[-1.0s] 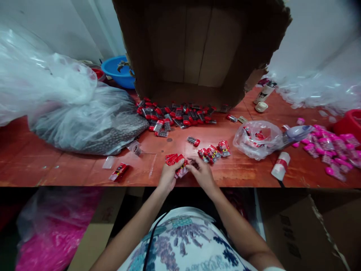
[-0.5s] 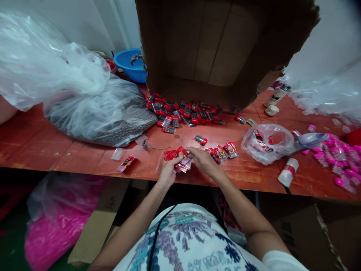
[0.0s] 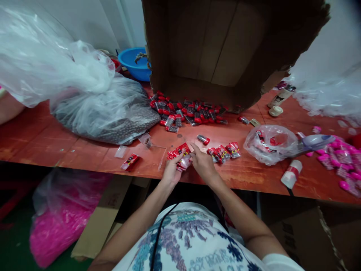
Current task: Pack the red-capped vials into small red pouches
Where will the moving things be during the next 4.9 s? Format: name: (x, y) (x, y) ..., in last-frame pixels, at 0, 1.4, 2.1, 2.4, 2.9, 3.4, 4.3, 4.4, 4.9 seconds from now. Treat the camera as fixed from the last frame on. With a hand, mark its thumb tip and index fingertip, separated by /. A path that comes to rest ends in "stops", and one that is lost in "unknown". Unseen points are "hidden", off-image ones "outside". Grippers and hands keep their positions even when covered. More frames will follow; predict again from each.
stack of empty red pouches: (179, 156) (173, 154) (175, 152) (178, 151) (181, 153) (186, 153) (191, 162) (191, 162) (216, 170)
red-capped vial: (203, 140) (190, 160) (196, 160) (199, 160) (200, 161) (201, 158) (215, 154) (217, 153) hidden
bunch of filled red pouches: (224, 153) (224, 153) (224, 153) (224, 153) (224, 153) (224, 153) (224, 153) (226, 150) (219, 162)
left hand: (185, 154)/(184, 151) (180, 149)/(176, 149) (189, 156)/(182, 153) (192, 157)/(187, 153) (194, 158)/(188, 153) (198, 158)/(193, 156) (201, 165)/(198, 158) (201, 165)/(198, 158) (228, 176)/(221, 171)
right hand: (193, 155)/(190, 144) (188, 162)/(188, 151) (191, 164)/(190, 155) (194, 163)/(193, 155) (195, 163)/(196, 156) (198, 163)/(199, 157) (217, 162)/(218, 153) (222, 159)/(225, 149) (220, 169)/(221, 156)

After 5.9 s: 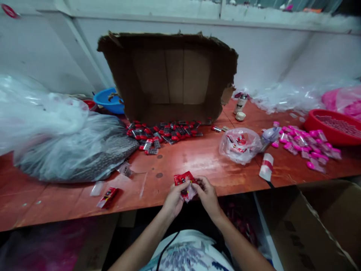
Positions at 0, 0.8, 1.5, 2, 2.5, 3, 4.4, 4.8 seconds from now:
stack of empty red pouches: (185, 183) (158, 187) (159, 183) (156, 187) (148, 188) (150, 186) (148, 182) (151, 181)
handful of red-capped vials: hidden (177, 137) (186, 156) (189, 156) stops
red-capped vial: hidden hidden hidden hidden hidden (175, 173) (165, 183) (170, 182)
left hand: (192, 182)/(190, 181) (164, 184)/(162, 183) (166, 181)/(163, 178) (161, 181)/(160, 179) (154, 182)/(151, 181) (153, 180)/(151, 179) (159, 183)/(153, 174) (163, 185)/(158, 175)
right hand: (194, 185)/(193, 182) (171, 143)/(173, 133) (176, 170)/(175, 165) (175, 174)/(171, 172) (178, 168)/(180, 160) (171, 175)/(174, 172) (164, 189)/(165, 177) (167, 186)/(168, 177)

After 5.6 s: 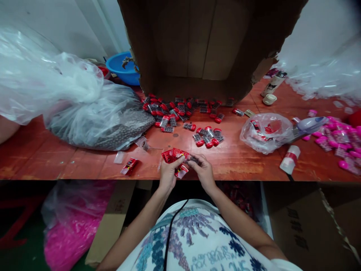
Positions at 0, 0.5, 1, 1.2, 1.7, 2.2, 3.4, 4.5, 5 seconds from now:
stack of empty red pouches: (175, 160) (176, 157) (180, 162) (176, 162) (175, 157) (170, 157) (168, 158) (173, 156) (178, 157)
red-capped vial: hidden hidden hidden hidden hidden (196, 138) (189, 158) (193, 161) (193, 163)
left hand: (184, 157)/(180, 154) (190, 160)/(184, 156) (192, 163)/(189, 158) (186, 159)/(184, 156) (185, 156)/(182, 153) (178, 154)/(174, 152) (177, 154)/(174, 152) (187, 162)/(182, 156) (191, 165)/(188, 158)
right hand: (190, 162)/(190, 154) (190, 164)/(190, 155) (190, 167)/(188, 154) (195, 161)/(194, 151) (187, 161)/(184, 155) (195, 147)/(189, 143) (190, 163)/(186, 158) (192, 167)/(190, 159) (194, 165)/(193, 159)

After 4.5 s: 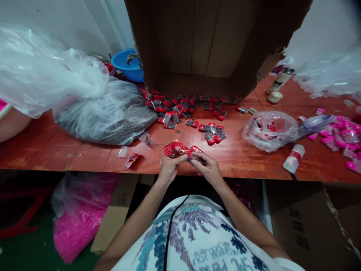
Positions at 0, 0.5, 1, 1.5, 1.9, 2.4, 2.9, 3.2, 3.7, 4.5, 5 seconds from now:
stack of empty red pouches: (174, 151) (179, 152) (180, 154) (181, 156) (182, 152) (179, 151) (176, 153) (178, 153) (174, 151) (179, 151) (185, 155)
red-capped vial: (193, 155) (194, 157) (194, 157) (197, 148) (197, 145) stops
red-capped vial: hidden hidden hidden hidden hidden hidden (208, 146) (201, 154) (194, 158) (197, 157) (197, 160)
left hand: (188, 156)/(183, 151) (192, 159)/(189, 153) (193, 161)/(190, 155) (188, 156)/(186, 152) (192, 153)/(188, 152) (186, 149)/(184, 148) (183, 148)/(182, 150) (184, 148)/(183, 149) (184, 149)/(181, 148) (191, 154)/(187, 152) (197, 160)/(194, 157)
right hand: (193, 162)/(191, 154) (195, 160)/(194, 154) (193, 162)/(191, 151) (205, 148)/(204, 147) (194, 154)/(191, 151) (209, 141)/(202, 137) (213, 148)/(212, 145) (206, 156)/(203, 152) (200, 159)/(198, 155) stops

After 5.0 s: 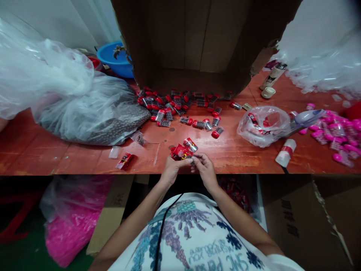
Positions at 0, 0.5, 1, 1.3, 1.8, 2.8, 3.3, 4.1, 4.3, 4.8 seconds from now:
red-capped vial: (191, 158) (190, 155) (185, 152) (190, 149) hidden hidden hidden hidden hidden hidden
red-capped vial: (217, 132) (217, 132) (217, 132) (217, 132) (211, 143) (198, 150) (193, 156) (193, 157) stops
left hand: (191, 159)/(188, 155) (190, 157)/(188, 152) (191, 157)/(190, 154) (186, 157)/(184, 153) (185, 153)/(181, 152) (186, 150)/(184, 150) (184, 148)/(181, 149) (189, 155)/(185, 148) (189, 156)/(185, 149) (190, 157)/(186, 152)
right hand: (194, 159)/(193, 156) (190, 164)/(189, 150) (190, 162)/(188, 151) (200, 145)/(197, 139) (214, 145)/(211, 141) (193, 154)/(197, 146) (191, 159)/(190, 150) (191, 162)/(189, 148) (192, 165)/(190, 150) (189, 165)/(190, 159)

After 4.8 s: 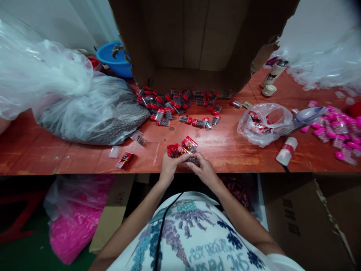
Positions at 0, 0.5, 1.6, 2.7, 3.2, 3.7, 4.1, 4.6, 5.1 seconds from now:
stack of empty red pouches: (174, 151) (174, 152) (171, 153) (168, 150) (165, 148) (168, 148) (170, 150) stops
red-capped vial: (192, 158) (190, 156) (188, 144) hidden (188, 143) stops
red-capped vial: (198, 123) (198, 123) (198, 123) (185, 149) (186, 154) (190, 155) (188, 157) (191, 157) (192, 156)
left hand: (189, 156)/(185, 151) (187, 157)/(183, 150) (182, 153)/(179, 150) (174, 144)/(170, 144) (178, 148)/(173, 145) (184, 151)/(179, 148) (184, 154)/(179, 144) (187, 155)/(179, 143) (187, 155)/(181, 149)
right hand: (188, 164)/(189, 158) (191, 164)/(190, 152) (186, 154)/(185, 146) (190, 155)/(189, 146) (187, 158)/(186, 148) (189, 159)/(189, 151) (192, 160)/(191, 154) (190, 163)/(189, 155) (193, 161)/(192, 153)

